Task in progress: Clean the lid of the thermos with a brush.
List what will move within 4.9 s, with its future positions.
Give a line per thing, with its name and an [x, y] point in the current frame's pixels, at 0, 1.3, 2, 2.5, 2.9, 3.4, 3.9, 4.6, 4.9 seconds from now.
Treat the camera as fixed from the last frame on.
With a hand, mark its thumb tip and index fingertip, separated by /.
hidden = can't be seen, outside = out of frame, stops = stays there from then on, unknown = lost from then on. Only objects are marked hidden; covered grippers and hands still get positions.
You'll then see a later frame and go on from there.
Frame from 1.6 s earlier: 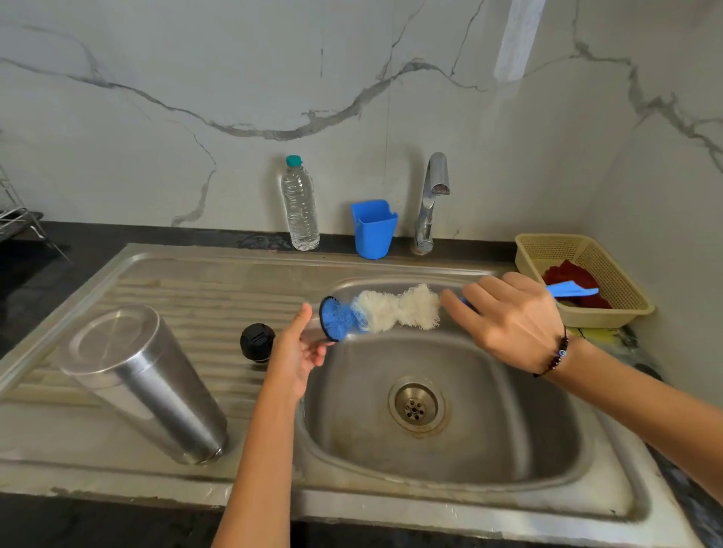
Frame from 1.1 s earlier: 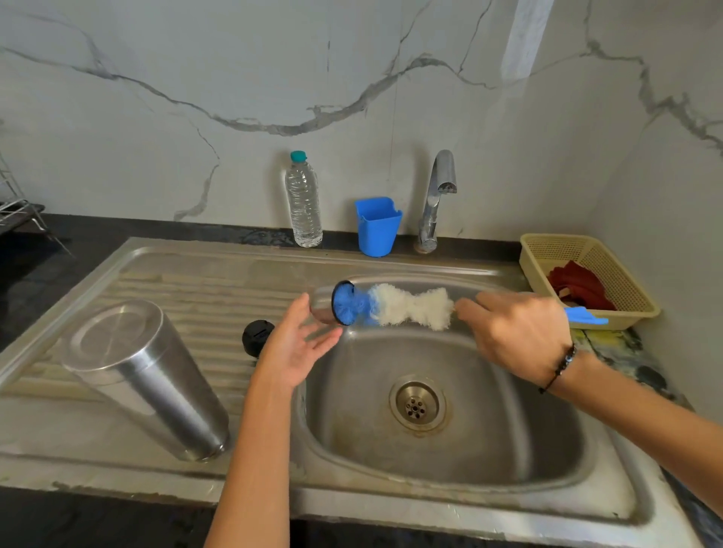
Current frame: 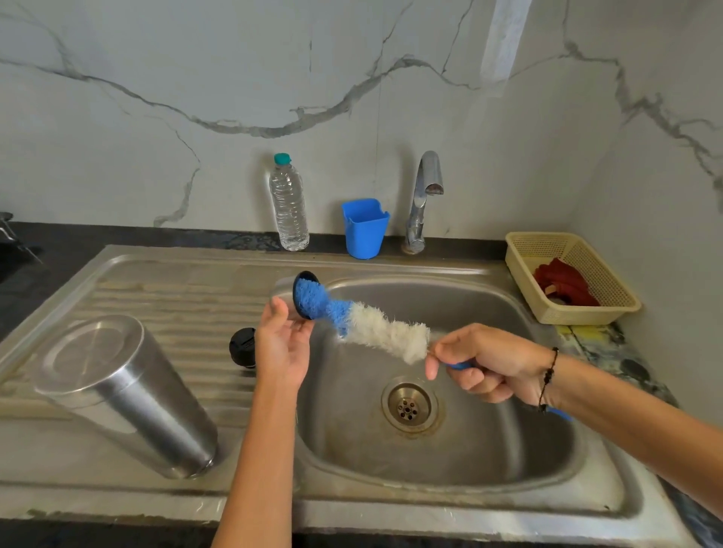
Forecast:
blue and white bottle brush: [412, 342] [410, 347] [441, 330] [367, 337] [360, 360] [364, 357] [375, 345] [366, 352] [376, 353]
steel cup-shaped thermos lid: [294, 295] [295, 303] [273, 291] [285, 302] [271, 313] [289, 311] [297, 295] [297, 307] [301, 303]
left hand: [284, 296]/[290, 303] [281, 298]/[285, 281] [254, 285]/[270, 291] [272, 287]/[289, 283] [263, 298]/[278, 296] [285, 296]/[297, 288] [291, 283]/[295, 279] [294, 293]/[297, 279] [288, 297]/[295, 282]
right hand: [435, 349]/[429, 367] [431, 359]/[424, 382] [465, 337]/[460, 351] [397, 360]/[375, 304] [393, 378]/[373, 327] [401, 379]/[373, 322] [411, 372]/[379, 325] [399, 377]/[377, 328] [405, 384]/[378, 328]

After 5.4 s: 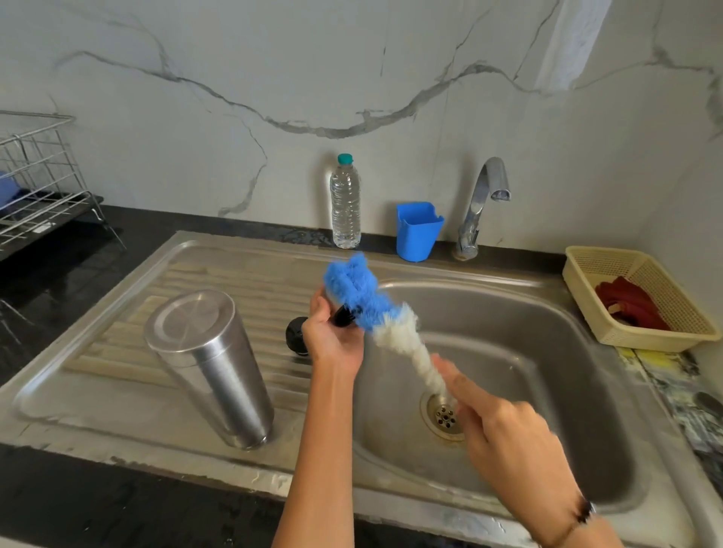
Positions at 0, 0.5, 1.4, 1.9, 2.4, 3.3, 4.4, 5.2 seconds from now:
blue and white bottle brush: [432, 376] [440, 368] [444, 364] [454, 368] [445, 346] [435, 343] [443, 355] [454, 356]
steel cup-shaped thermos lid: [340, 310] [333, 308] [355, 306] [357, 304] [367, 304] [346, 303] [342, 306] [355, 306]
left hand: [329, 298]/[337, 280] [332, 285]/[333, 286] [347, 290]/[359, 289] [357, 287]/[364, 278] [366, 292]/[373, 283] [348, 288]/[345, 280] [341, 291]/[347, 287] [346, 291]/[363, 289]
right hand: [451, 393]/[429, 341] [468, 392]/[440, 349] [472, 390]/[443, 336] [477, 387]/[460, 333] [475, 373]/[449, 319] [458, 359]/[431, 313] [464, 373]/[431, 350] [482, 374]/[450, 330]

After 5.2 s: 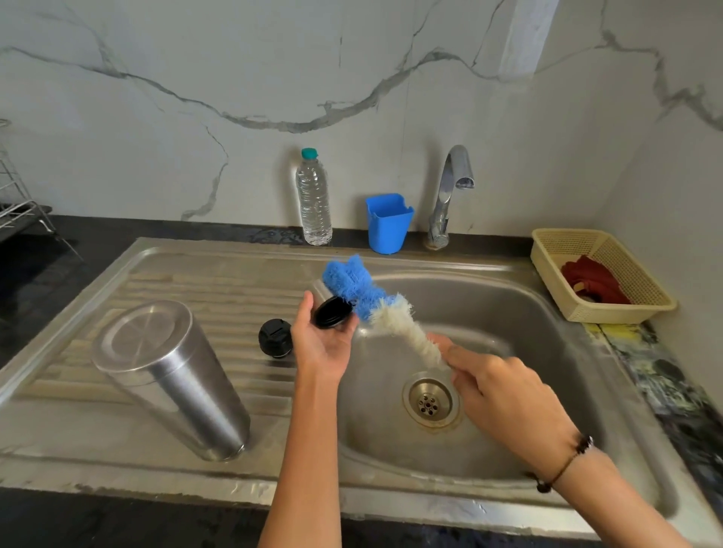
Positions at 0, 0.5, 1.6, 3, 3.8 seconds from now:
blue and white bottle brush: [426, 348] [423, 347] [444, 356] [423, 371] [441, 339]
steel cup-shaped thermos lid: [328, 304] [324, 308] [324, 294] [324, 323] [318, 288]
left hand: [317, 290]/[334, 287] [311, 298]/[326, 290] [307, 291]/[327, 284] [315, 304]/[324, 303] [296, 280]/[324, 281]
right hand: [454, 363]/[420, 322] [453, 354]/[417, 314] [469, 377]/[435, 345] [453, 384]/[420, 335] [465, 363]/[433, 331]

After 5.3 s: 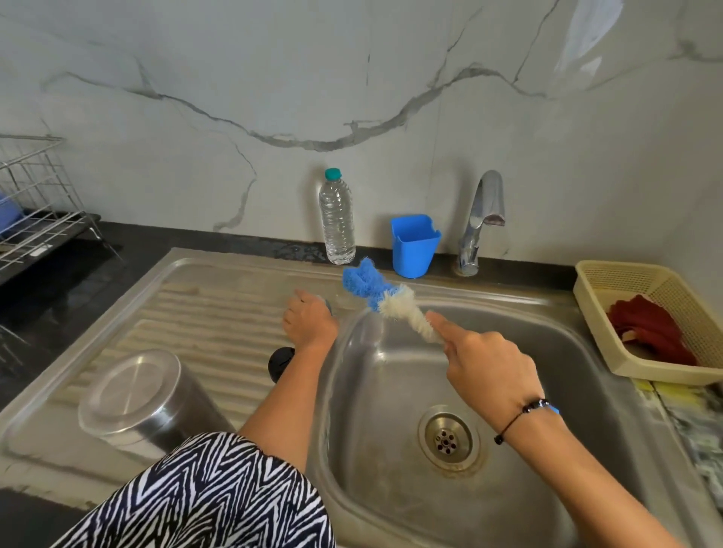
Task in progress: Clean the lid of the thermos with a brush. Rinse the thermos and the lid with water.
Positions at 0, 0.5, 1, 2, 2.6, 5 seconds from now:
blue and white bottle brush: [423, 325] [468, 169] [452, 183] [434, 201] [444, 182] [444, 182]
stainless steel thermos: [164, 412] [164, 412] [164, 412] [164, 412] [164, 412] [459, 342]
left hand: [334, 313]/[292, 290] [373, 255]/[359, 227] [387, 262]/[378, 238] [396, 272]/[387, 245] [294, 333]/[255, 276] [474, 381]/[448, 339]
right hand: [451, 336]/[426, 294] [503, 137]/[497, 153] [470, 158]/[469, 162] [446, 171]/[446, 165] [328, 346]/[302, 326] [470, 252]/[469, 255]

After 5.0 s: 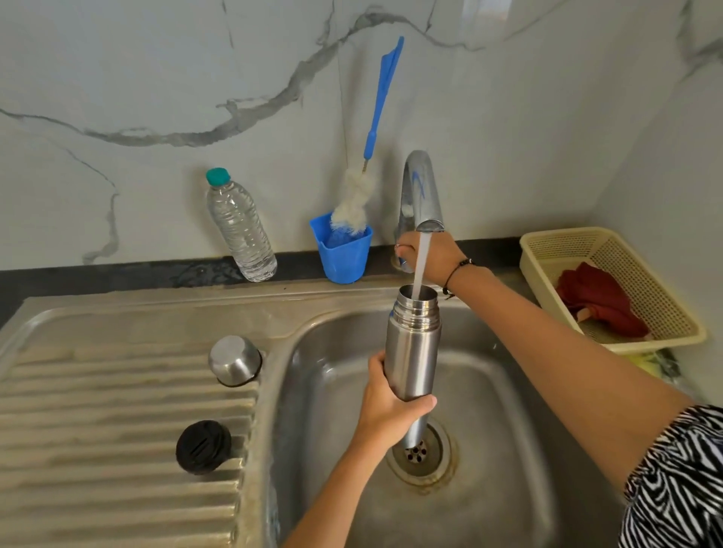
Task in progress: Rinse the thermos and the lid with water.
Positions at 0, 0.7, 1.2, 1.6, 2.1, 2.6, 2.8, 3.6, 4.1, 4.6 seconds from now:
stainless steel thermos: [412, 356] [418, 339] [409, 352] [405, 361] [392, 345] [369, 343] [383, 386] [403, 361] [410, 368] [371, 361]
left hand: [435, 402]/[400, 355] [442, 377]/[402, 329] [428, 377]/[403, 340] [421, 387]/[404, 362] [429, 344]/[421, 319] [410, 343]/[396, 328] [411, 408]/[388, 358] [424, 378]/[395, 343] [418, 370]/[398, 338] [411, 342]/[397, 321]
right hand: [408, 247]/[407, 248] [396, 311]/[412, 281] [392, 320]/[403, 295] [392, 324]/[403, 303] [455, 327]/[429, 339] [428, 308]/[406, 325] [383, 312]/[394, 311] [381, 325]/[392, 309] [389, 323]/[398, 307] [438, 318]/[432, 327]

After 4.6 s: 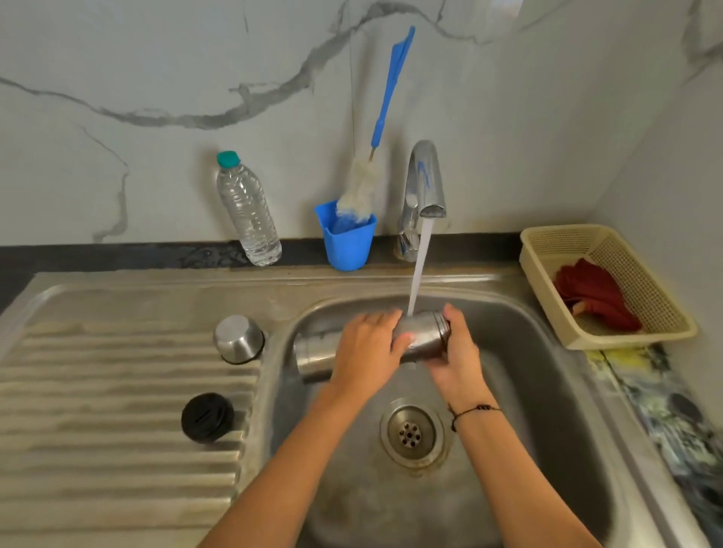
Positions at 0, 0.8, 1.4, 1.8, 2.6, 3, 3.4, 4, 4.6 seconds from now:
stainless steel thermos: [371, 345] [432, 325] [432, 333] [425, 305] [427, 332] [426, 303] [428, 323] [431, 302] [426, 326]
left hand: [410, 326]/[397, 307] [435, 284]/[372, 248] [423, 270]/[395, 229] [445, 311]/[428, 268] [425, 241]/[400, 224] [444, 299]/[431, 254] [443, 230]/[413, 204] [469, 325]/[436, 270] [426, 219]/[392, 195]
right hand: [437, 305]/[431, 315] [491, 350]/[466, 349] [444, 294]/[413, 301] [445, 280]/[407, 293] [440, 296]/[424, 289] [444, 276]/[422, 266] [451, 287]/[429, 277] [450, 265]/[419, 267] [437, 276]/[411, 279]

